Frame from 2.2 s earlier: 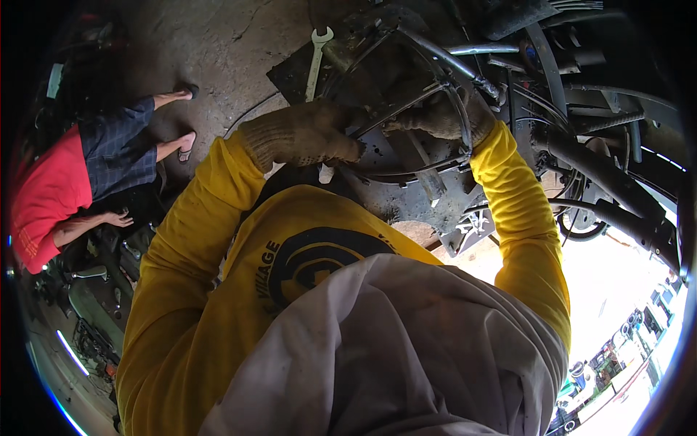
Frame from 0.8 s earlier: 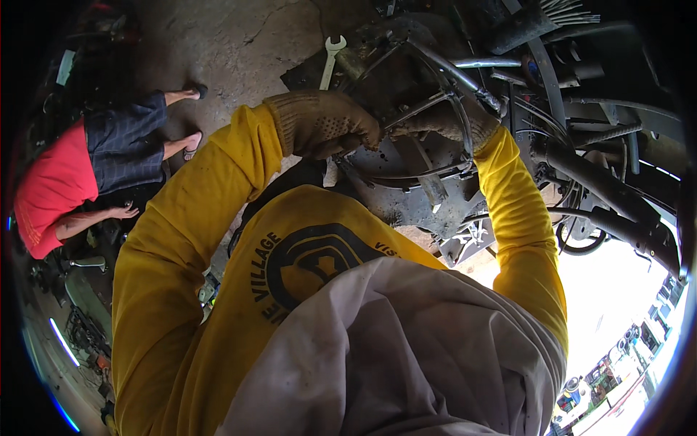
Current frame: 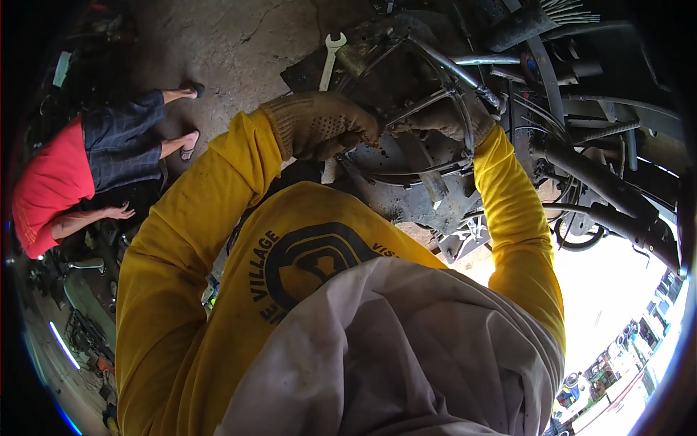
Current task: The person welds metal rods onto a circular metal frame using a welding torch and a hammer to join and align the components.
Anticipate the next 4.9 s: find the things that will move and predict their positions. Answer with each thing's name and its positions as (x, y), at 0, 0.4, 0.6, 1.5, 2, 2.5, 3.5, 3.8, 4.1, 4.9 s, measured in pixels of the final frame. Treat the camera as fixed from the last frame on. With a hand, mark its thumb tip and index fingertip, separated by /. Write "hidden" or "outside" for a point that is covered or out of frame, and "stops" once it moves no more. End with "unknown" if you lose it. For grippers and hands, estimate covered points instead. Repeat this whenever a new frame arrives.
curved welded metal rod frame: (414, 109) (413, 110) (409, 111) (410, 107) (422, 127) (419, 116) (407, 125) stops
left hand: (360, 146)/(369, 147) (357, 153)/(363, 153) (359, 160)/(358, 148) (356, 181)/(359, 152) (364, 170)/(369, 155) (418, 116)/(410, 99) (379, 76)/(369, 66) (445, 18)/(449, 12) (458, 26)/(478, 29) outside
right hand: (406, 125)/(398, 105) (414, 116)/(410, 94) (429, 119)/(430, 103) (502, 190)/(507, 172) (473, 183)/(490, 165) (464, 123)/(475, 122) (451, 271)/(455, 267) (382, 263)/(391, 262) (371, 269)/(380, 270) (390, 228)/(409, 225)

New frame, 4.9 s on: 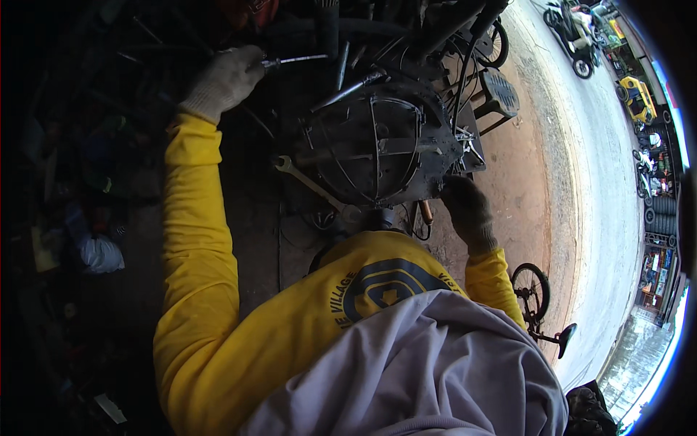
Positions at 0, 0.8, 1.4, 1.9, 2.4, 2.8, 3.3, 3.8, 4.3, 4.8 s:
thin metal pry rod: (294, 60) (406, 76) (380, 78) (382, 78) (384, 78) (385, 79) (383, 77) (383, 72) (403, 68) hidden
left hand: (263, 71)/(260, 61) (384, 142)/(369, 120) (371, 154)/(368, 140) (370, 158)/(368, 141) (369, 156)/(368, 140) (371, 153)/(369, 141) (381, 145)/(364, 147) (379, 143)/(363, 145) (371, 159)/(372, 146) (355, 158)/(346, 150)
right hand: (440, 194)/(444, 179) (403, 31)/(402, 11) (370, 37)/(368, 36) (354, 39)/(348, 32) (344, 67)/(341, 49) (383, 36)/(381, 15) (389, 55)/(389, 47) (368, 56)/(374, 42) (399, 29)/(399, 16) (376, 66)/(368, 58)

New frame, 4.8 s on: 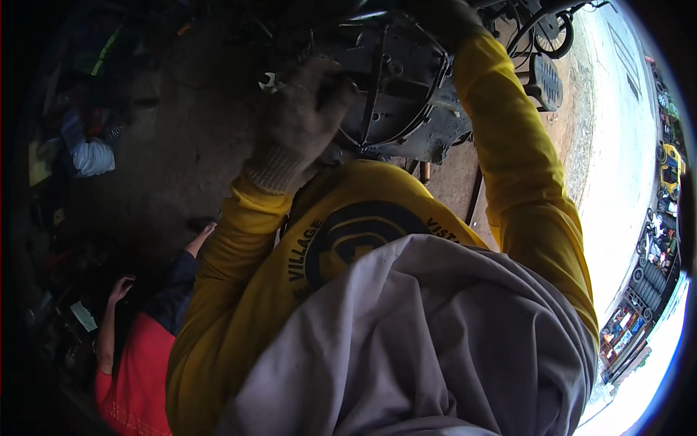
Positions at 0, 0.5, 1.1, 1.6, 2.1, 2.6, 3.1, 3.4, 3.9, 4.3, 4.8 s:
curved welded metal rod frame: (376, 78) (385, 85) (387, 86) (382, 84) (385, 86) (382, 87) (391, 85) (391, 81) (363, 65) (386, 58) (505, 93)
left hand: (351, 91)/(344, 79) (343, 112)/(328, 114) (339, 117)/(334, 117) (308, 92)/(310, 59) (315, 90)/(321, 61) (324, 91)/(329, 61) (321, 87)/(320, 60) (318, 90)/(321, 61) (303, 77)/(304, 48) (283, 79)/(268, 56) (325, 79)/(341, 56)
right hand: outside (426, 115)/(416, 125) (424, 123)/(413, 122) (419, 123)/(413, 123) (424, 122)/(417, 123) (459, 134)/(443, 131) (450, 127)/(431, 125) (448, 118)/(433, 120) (415, 102)/(404, 105) (500, 112)/(475, 100) (537, 160)/(534, 148)

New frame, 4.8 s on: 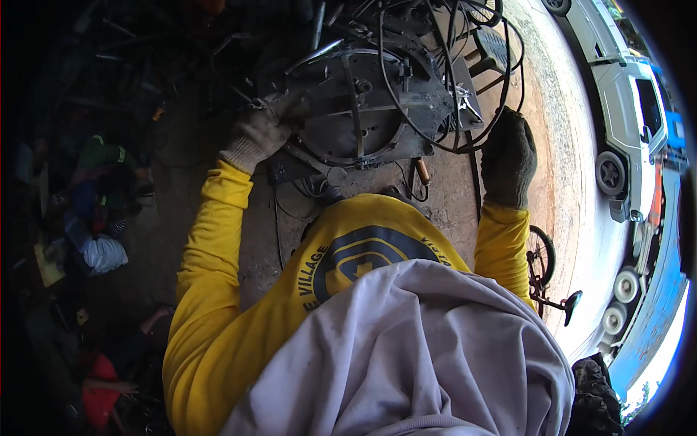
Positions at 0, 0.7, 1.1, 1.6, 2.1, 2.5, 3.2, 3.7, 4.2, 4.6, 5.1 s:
curved welded metal rod frame: (449, 74) (458, 109) (477, 105) (521, 139) (528, 135) (522, 146) (510, 123) (498, 115) (515, 143) (500, 134) (478, 131)
left hand: (297, 125)/(303, 101) (338, 128)/(353, 103) (450, 126)/(444, 87) (529, 138)/(563, 123) (532, 117)/(562, 115) (525, 104)/(544, 89) (497, 206)/(491, 143) (498, 185)/(475, 117) (499, 209)/(491, 134) (484, 194)/(473, 126) (457, 182)/(448, 120)
right hand: (501, 119)/(494, 109) (518, 141)/(505, 137) (513, 147)/(514, 132) (511, 163)/(507, 142) (538, 157)/(521, 142) (525, 177)/(520, 154) (544, 154)/(520, 129) (503, 163)/(473, 134) (478, 168)/(462, 161) (471, 165)/(457, 159) (466, 169)/(452, 163)

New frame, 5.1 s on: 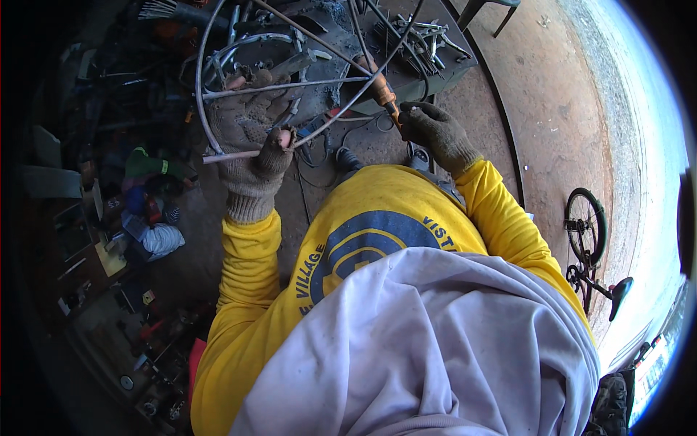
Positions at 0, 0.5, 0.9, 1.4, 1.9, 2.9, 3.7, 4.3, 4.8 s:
curved welded metal rod frame: (300, 65) (315, 71) (328, 74) (312, 71) (308, 65) (306, 57) (403, 81) (409, 107) (408, 109)
left hand: (282, 132)/(241, 79) (304, 172)/(238, 85) (307, 176)/(234, 89) (303, 181)/(221, 95) (287, 185)/(215, 83) (287, 169)/(209, 74) (291, 64)/(352, 82) (320, 85)/(376, 116) (317, 88)/(376, 124)
right hand: (412, 109)/(403, 107) (399, 129)/(398, 88) (396, 129)/(397, 89) (420, 123)/(429, 99) (422, 121)/(429, 100) (421, 117)/(426, 97) (531, 60)/(490, 20) (505, 58)/(473, 53) (506, 61)/(468, 57)

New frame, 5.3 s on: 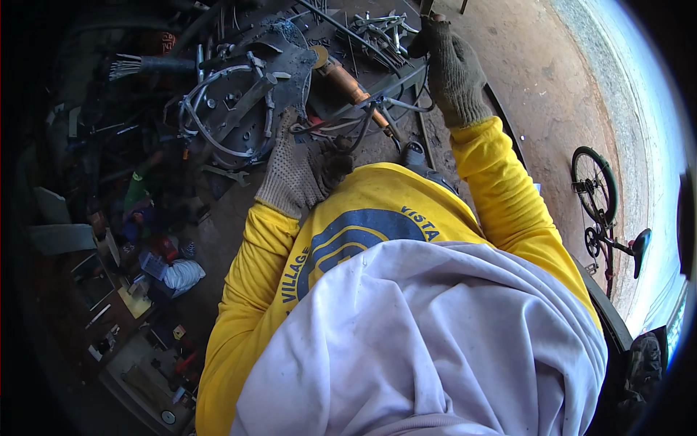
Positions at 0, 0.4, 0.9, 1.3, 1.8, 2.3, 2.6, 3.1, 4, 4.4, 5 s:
curved welded metal rod frame: (368, 106) (359, 102) (360, 103) (360, 100) (360, 102) (355, 84) (315, 85) (307, 88) (269, 76) (273, 60) (276, 47)
left hand: (282, 115)/(342, 133) (298, 127)/(345, 142) (289, 125)/(348, 140) (282, 122)/(349, 137) (290, 124)/(349, 142) (249, 108)/(316, 107) (243, 151)/(254, 82) (269, 178)/(236, 84) (281, 144)/(234, 102) (294, 121)/(243, 96) (296, 111)/(251, 93)
right hand: (441, 21)/(416, 42) (409, 11)/(407, 49) (407, 13)/(408, 54) (410, 9)/(411, 51) (411, 13)/(409, 50) (452, 22)/(430, 18) (429, 38)/(388, 45) (431, 36)/(391, 41) (446, 80)/(426, 89) (432, 75)/(420, 82) (395, 19)/(387, 27)

